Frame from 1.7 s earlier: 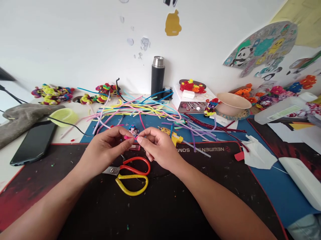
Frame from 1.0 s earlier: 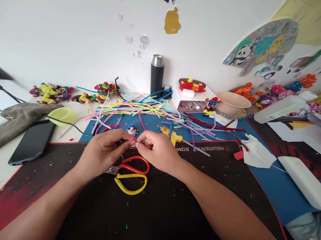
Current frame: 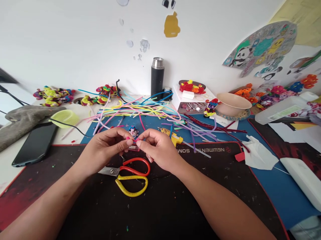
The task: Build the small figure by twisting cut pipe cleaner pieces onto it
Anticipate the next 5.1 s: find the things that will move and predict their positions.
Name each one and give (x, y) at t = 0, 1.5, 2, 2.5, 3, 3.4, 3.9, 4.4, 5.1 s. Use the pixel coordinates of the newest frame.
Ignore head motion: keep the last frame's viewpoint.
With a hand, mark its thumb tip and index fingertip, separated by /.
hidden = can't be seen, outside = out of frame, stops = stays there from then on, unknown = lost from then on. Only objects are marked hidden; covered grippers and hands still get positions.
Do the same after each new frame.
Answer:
left hand: (135, 141)/(132, 142) (137, 140)/(133, 142) (139, 141)/(134, 142) (138, 143)/(133, 143) (135, 147)/(135, 149) (139, 141)/(133, 143) (139, 142)/(134, 145) (138, 144)/(135, 147) (140, 141)/(132, 145)
right hand: (136, 142)/(139, 143) (135, 142)/(137, 143) (136, 142)/(139, 144) (136, 141)/(138, 143) (137, 150)/(139, 152) (135, 142)/(138, 144) (137, 141)/(138, 143) (137, 146)/(139, 148) (137, 140)/(138, 141)

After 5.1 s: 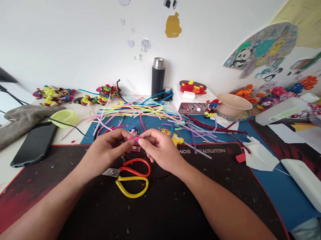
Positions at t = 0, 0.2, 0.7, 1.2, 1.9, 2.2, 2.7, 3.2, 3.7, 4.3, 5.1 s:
small folded pink pipe cleaner piece: (136, 139) (137, 140) (136, 141) (137, 142) (136, 147) (135, 149) (138, 148) (111, 122) (106, 121) (102, 119) (114, 124)
pink lighter: (135, 149) (135, 149) (135, 149) (135, 149) (135, 149) (135, 149) (135, 149) (135, 149) (128, 147) (129, 143) (136, 146)
left hand: (141, 141)/(133, 145) (141, 143)/(135, 145) (137, 138)/(133, 146) (138, 143)/(136, 143) (140, 145)/(136, 151) (139, 147)/(134, 155) (141, 148)/(137, 155) (115, 125)/(116, 133) (106, 122)/(112, 132) (103, 120)/(111, 126) (115, 125)/(118, 131)
right hand: (137, 140)/(139, 142) (138, 140)/(141, 143) (139, 140)/(142, 142) (139, 140)/(142, 142) (136, 141)/(137, 141) (134, 144)/(135, 143) (137, 141)/(140, 143) (128, 143)/(130, 145) (125, 151)/(131, 146) (113, 140)/(126, 140) (119, 142)/(128, 149)

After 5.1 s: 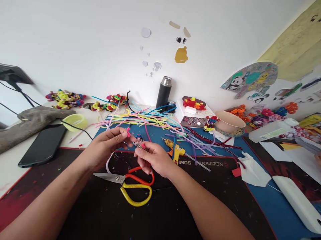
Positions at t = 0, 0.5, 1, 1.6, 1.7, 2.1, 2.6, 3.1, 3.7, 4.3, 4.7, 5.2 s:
small folded pink pipe cleaner piece: (128, 132) (130, 135) (132, 138) (134, 145) (135, 146) (135, 148) (135, 150) (134, 152) stops
pink lighter: (144, 154) (147, 152) (142, 149) (140, 153) (141, 152) (142, 152) (141, 154) (140, 156) (140, 155) (139, 155) (140, 152) (146, 143)
left hand: (131, 133)/(130, 138) (132, 136)/(128, 144) (132, 140)/(129, 147) (136, 145)/(131, 153) (137, 145)/(131, 154) (138, 148)/(130, 157) (137, 148)/(130, 157) (136, 150)/(130, 158) (136, 151)/(130, 159) (137, 153)/(128, 161) (135, 149)/(129, 156) (139, 153)/(132, 157)
right hand: (133, 149)/(137, 156) (142, 138)/(135, 156) (137, 145)/(138, 153) (130, 152)/(144, 161) (132, 151)/(145, 160) (132, 154)/(144, 161) (131, 157)/(143, 162) (129, 160)/(141, 164) (131, 159)/(142, 164) (130, 159)/(141, 164) (126, 157)/(137, 158) (138, 143)/(144, 149)

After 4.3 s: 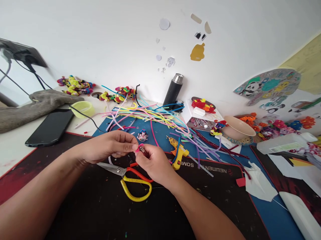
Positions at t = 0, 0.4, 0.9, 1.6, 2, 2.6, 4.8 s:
small folded pink pipe cleaner piece: (138, 149) (138, 145) (138, 147) (143, 133) (146, 134) (143, 141) (145, 138)
pink lighter: (143, 150) (144, 147) (152, 138) (153, 139) (153, 139) (150, 141) (154, 139)
left hand: (142, 147)/(131, 154) (141, 143)/(133, 150) (145, 148)/(135, 151) (149, 137)/(140, 138) (151, 138)/(142, 140) (148, 137)/(141, 141) (147, 139)/(142, 140)
right hand: (133, 153)/(144, 159) (130, 150)/(141, 153) (145, 137)/(149, 145) (143, 138)/(146, 141) (143, 138)/(147, 141) (141, 142)/(147, 146) (145, 140)/(147, 142)

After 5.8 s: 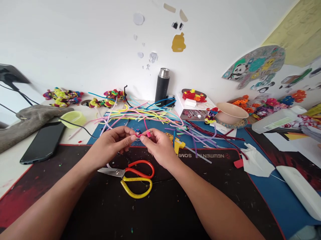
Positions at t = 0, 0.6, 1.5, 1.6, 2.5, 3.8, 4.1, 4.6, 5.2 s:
small folded pink pipe cleaner piece: (138, 136) (136, 137) (136, 137) (136, 137) (137, 137) (155, 124) stops
pink lighter: (148, 135) (148, 135) (148, 135) (148, 135) (148, 136) (162, 121) (158, 123) (161, 123) (157, 123)
left hand: (139, 136)/(136, 137) (136, 132)/(132, 138) (137, 135)/(133, 139) (137, 138)/(136, 137) (137, 136)/(133, 138) (132, 130)/(134, 132) (133, 130)/(133, 133) (132, 129)/(134, 134) (133, 127)/(133, 133)

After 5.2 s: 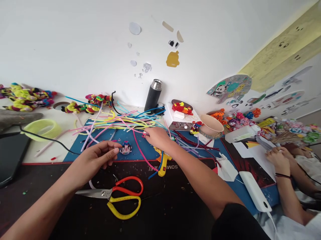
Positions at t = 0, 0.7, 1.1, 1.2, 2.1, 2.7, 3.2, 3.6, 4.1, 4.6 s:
pink lighter: (146, 134) (148, 135) (131, 166) (128, 169) (125, 171) stops
short pink pipe cleaner: hidden hidden hidden hidden (108, 142) (108, 142) (108, 142) (101, 137) (88, 135) (90, 135)
left hand: (125, 148)/(122, 149) (123, 147)/(121, 149) (120, 146)/(117, 147) (120, 145)/(116, 146) (85, 131)/(87, 132) (103, 143)/(103, 144) (106, 143)/(109, 144) (105, 139)/(105, 140) (89, 131)/(83, 132) (93, 133)/(88, 133)
right hand: (145, 135)/(146, 137) (145, 137)/(147, 138) (127, 170)/(132, 168) (124, 174)/(128, 171) (142, 156)/(141, 160) (130, 181)/(127, 184) (124, 188)/(120, 190) (129, 185)/(126, 188) (140, 176)/(137, 181) (139, 157)/(141, 156)

